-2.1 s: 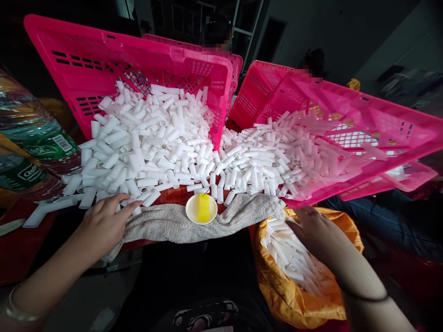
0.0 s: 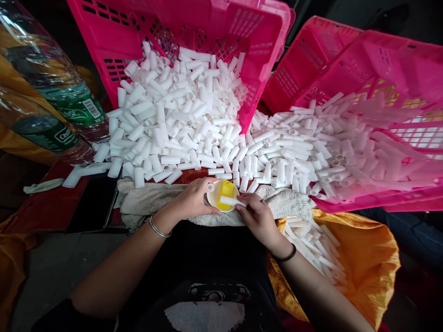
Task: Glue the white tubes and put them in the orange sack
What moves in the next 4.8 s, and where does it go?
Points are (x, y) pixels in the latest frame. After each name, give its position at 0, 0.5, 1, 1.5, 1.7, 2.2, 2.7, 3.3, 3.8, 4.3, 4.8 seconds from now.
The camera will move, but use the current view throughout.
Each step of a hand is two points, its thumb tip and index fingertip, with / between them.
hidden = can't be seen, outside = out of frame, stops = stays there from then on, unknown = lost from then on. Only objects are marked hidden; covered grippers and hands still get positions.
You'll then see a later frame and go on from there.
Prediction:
long white tube: (233, 202) (234, 202) (248, 216) hidden hidden hidden hidden hidden hidden hidden hidden
short white tube: (210, 188) (210, 187) (233, 215) hidden hidden hidden hidden hidden hidden hidden hidden
long white tube: hidden hidden hidden hidden hidden (257, 178) (232, 190) (234, 196) (233, 203) (230, 204) (241, 196)
short white tube: hidden hidden hidden hidden (179, 178) (192, 179) (192, 198) (209, 192) stops
left hand: (219, 213)/(218, 183) (219, 208)/(215, 185) (236, 221)/(234, 219) (176, 179)/(177, 174) (175, 174)/(170, 178) (187, 182)/(193, 173) (194, 201)/(194, 196) (217, 213)/(214, 189) (221, 215)/(218, 185) (220, 215)/(218, 184) (217, 200)/(214, 187)
right hand: (239, 206)/(235, 201) (242, 210)/(242, 207) (251, 209)/(246, 217) unknown

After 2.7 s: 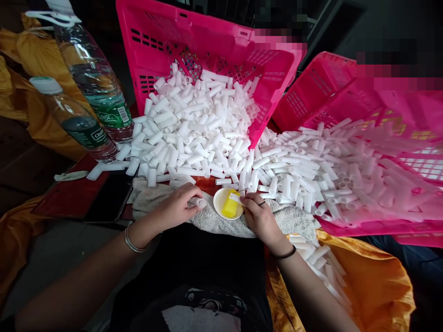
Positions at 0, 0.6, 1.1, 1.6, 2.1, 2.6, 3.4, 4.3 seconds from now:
long white tube: (237, 199) (239, 206) (238, 212) (235, 213) (247, 206) (251, 222) hidden hidden
short white tube: (199, 202) (216, 199) (218, 199) (217, 199) (217, 197) (237, 219) hidden hidden
left hand: (201, 206)/(202, 200) (221, 220)/(220, 196) (225, 223)/(224, 193) (224, 223)/(225, 192) (222, 207)/(220, 195) (239, 225)/(235, 223) (222, 222)/(225, 183) (224, 222)/(224, 182)
right hand: (244, 204)/(238, 199) (244, 211)/(240, 204) (241, 218)/(237, 211) (241, 218)/(238, 212) (249, 212)/(248, 205) (252, 212)/(250, 225) (244, 195)/(239, 191) (240, 188)/(238, 191)

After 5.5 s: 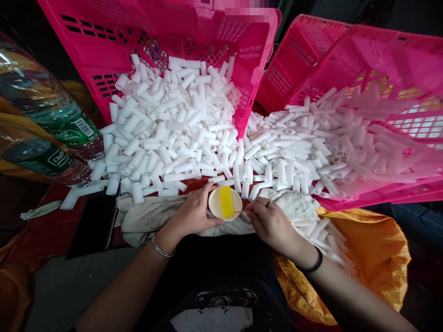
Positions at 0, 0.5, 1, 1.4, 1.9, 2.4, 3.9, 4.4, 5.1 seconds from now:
thin stick: (239, 211) (231, 188) (229, 184) (229, 184) (229, 184) (229, 184) hidden hidden hidden
long white tube: hidden hidden hidden hidden hidden (273, 209) (230, 192) stops
left hand: (222, 223)/(217, 182) (190, 209)/(181, 185) (117, 215)/(101, 214) (118, 213)/(98, 218) unknown
right hand: (250, 210)/(245, 213) (241, 182)/(238, 188) (246, 163)/(243, 166) (251, 168)/(244, 168) (252, 168)/(246, 169) (267, 205)/(263, 206) (237, 197)/(229, 190) (239, 198)/(234, 191) (238, 196)/(234, 188)

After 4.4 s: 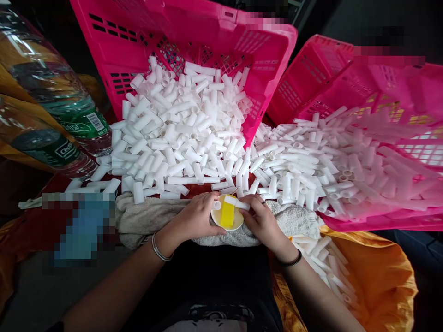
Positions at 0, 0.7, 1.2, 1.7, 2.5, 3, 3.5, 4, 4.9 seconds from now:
small white bowl with yellow sponge: (227, 213) (228, 211) (228, 210) (229, 211) (229, 211) (229, 211) (229, 211) (227, 212) (213, 203)
long white tube: (237, 203) (238, 201) (236, 201) (257, 214) (265, 260) hidden hidden hidden hidden
short white tube: (217, 206) (216, 203) (216, 203) (230, 208) (251, 264) hidden hidden hidden hidden
short white tube: hidden hidden hidden hidden hidden hidden (46, 234) (206, 226) (195, 234)
left hand: (224, 234)/(221, 197) (224, 229)/(223, 195) (224, 229)/(222, 196) (227, 213)/(232, 202) (259, 267)/(252, 271) (162, 238)/(159, 222) (49, 241)/(53, 225) (196, 237)/(209, 233) (185, 236)/(196, 232)
right hand: (242, 207)/(237, 200) (242, 205)/(238, 197) (245, 210)/(239, 203) (261, 220)/(260, 209) (269, 243)/(274, 262) unknown

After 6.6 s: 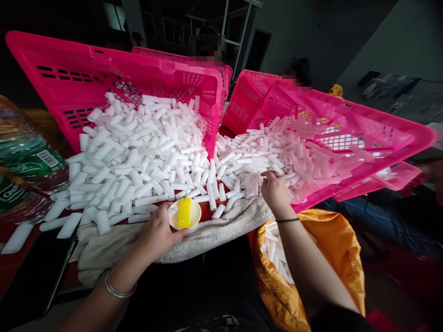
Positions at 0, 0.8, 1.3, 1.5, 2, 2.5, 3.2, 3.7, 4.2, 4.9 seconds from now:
short white tube: (172, 210) (180, 209) (178, 210) (178, 211) (179, 211) (177, 207) (201, 245) hidden hidden hidden
long white tube: (263, 179) (198, 205) (195, 208) (197, 209) (194, 210) (205, 202) (212, 239) hidden hidden hidden
left hand: (186, 227)/(173, 205) (189, 234)/(182, 201) (188, 234)/(182, 202) (189, 235)/(182, 202) (190, 236)/(182, 203) (179, 212)/(182, 204) (209, 245)/(210, 253) (136, 210)/(146, 208) (150, 212)/(155, 206) (164, 210)/(166, 204)
right hand: (266, 181)/(262, 177) (204, 210)/(198, 201) (201, 210)/(196, 208) (202, 210)/(198, 204) (200, 212)/(197, 210) (207, 207)/(209, 201) (209, 225)/(213, 239) (255, 209)/(255, 213) (226, 190)/(228, 189) (220, 203)/(215, 197)

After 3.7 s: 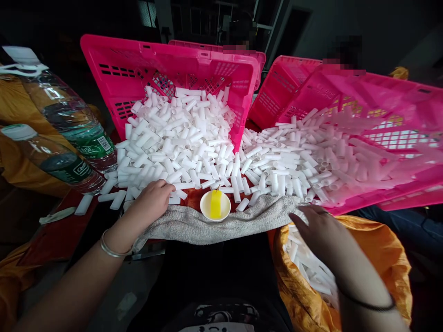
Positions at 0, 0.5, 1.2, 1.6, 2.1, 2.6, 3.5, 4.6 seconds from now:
long white tube: hidden hidden (245, 193) (219, 200) (221, 202) (220, 204) (233, 203) hidden
short white tube: hidden hidden (192, 189) (193, 213) (204, 203) (203, 203) (214, 204) hidden
left hand: (169, 193)/(176, 192) (179, 197)/(183, 192) (193, 196)/(194, 191) (183, 217)/(195, 213) (215, 224)/(208, 194) (215, 224)/(207, 195) (214, 205)/(219, 197) (190, 190)/(192, 187)
right hand: (283, 206)/(282, 209) (251, 184)/(252, 183) (246, 195)/(241, 189) (227, 202)/(219, 197) (225, 205)/(219, 198) (226, 207)/(223, 205) (232, 205)/(231, 201) (301, 213)/(303, 216)

